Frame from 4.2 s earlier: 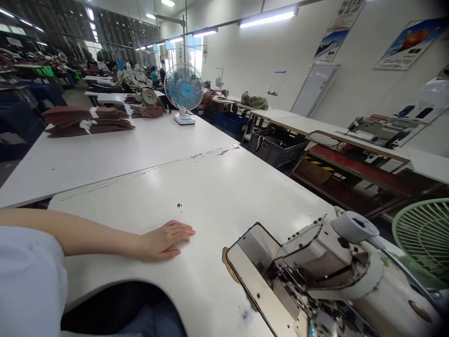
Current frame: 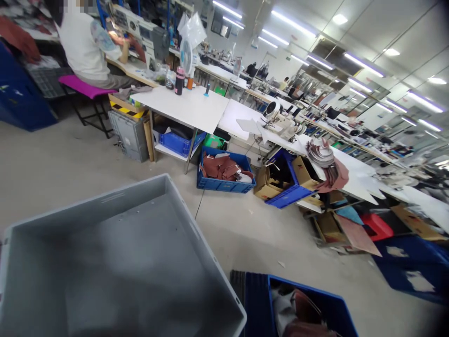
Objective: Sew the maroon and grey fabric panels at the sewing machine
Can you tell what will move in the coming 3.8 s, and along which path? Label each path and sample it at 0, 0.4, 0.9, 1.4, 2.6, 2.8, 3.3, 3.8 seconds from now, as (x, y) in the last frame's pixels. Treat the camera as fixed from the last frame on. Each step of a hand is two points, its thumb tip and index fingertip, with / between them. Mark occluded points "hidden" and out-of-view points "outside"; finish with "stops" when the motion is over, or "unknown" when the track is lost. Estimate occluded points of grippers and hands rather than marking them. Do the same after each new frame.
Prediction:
grey plastic crate: hidden hidden (120, 284) (182, 243) (215, 183) (215, 179) (224, 170) (224, 162)
small maroon fabric piece: hidden hidden hidden (208, 273) (206, 161) (209, 155) (217, 151) (224, 146)

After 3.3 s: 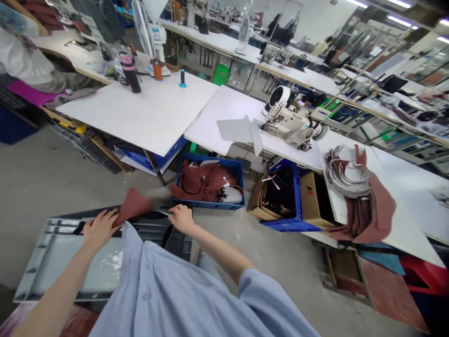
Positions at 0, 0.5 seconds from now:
grey plastic crate: (105, 257) (112, 239)
small maroon fabric piece: (120, 207) (139, 196)
right hand: (169, 222)/(169, 215) (178, 220)/(180, 214)

